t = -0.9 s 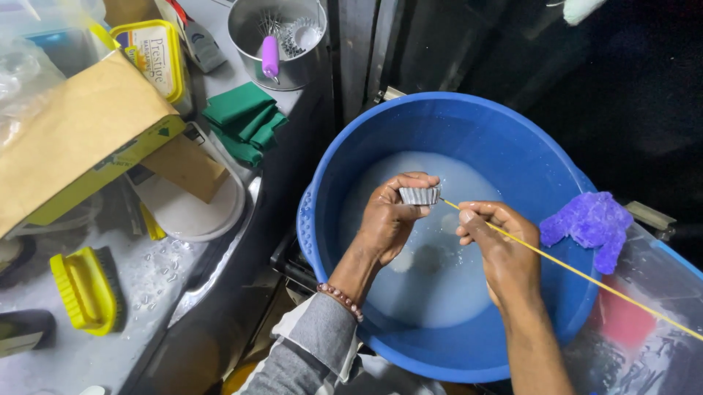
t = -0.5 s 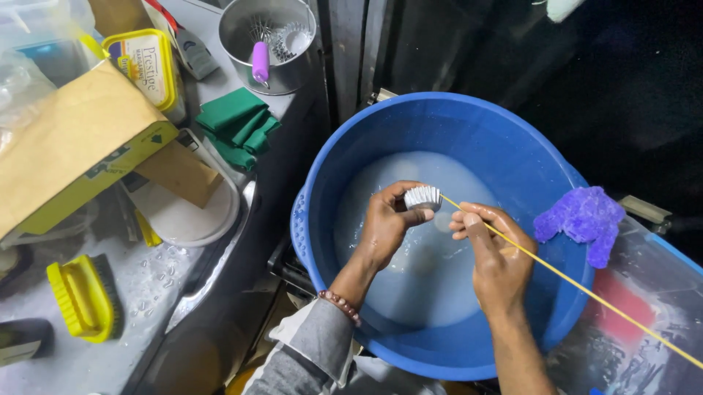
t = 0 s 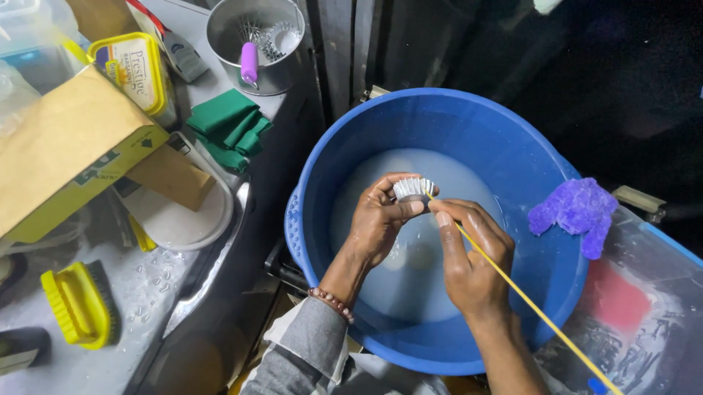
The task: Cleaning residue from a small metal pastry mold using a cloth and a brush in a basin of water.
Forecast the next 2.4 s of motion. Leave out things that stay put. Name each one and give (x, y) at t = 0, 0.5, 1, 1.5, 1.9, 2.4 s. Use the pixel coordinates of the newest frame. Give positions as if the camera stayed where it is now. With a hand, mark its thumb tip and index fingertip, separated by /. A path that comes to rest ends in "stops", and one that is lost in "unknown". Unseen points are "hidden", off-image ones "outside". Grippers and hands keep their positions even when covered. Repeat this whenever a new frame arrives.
long thin yellow stick: (523, 296) (520, 294) (502, 287) (497, 283) stops
right hand: (446, 212)/(433, 207) (446, 211)/(432, 203) (439, 206)/(428, 200) (443, 205)/(430, 196) (438, 207)/(424, 195) (432, 203)/(421, 201)

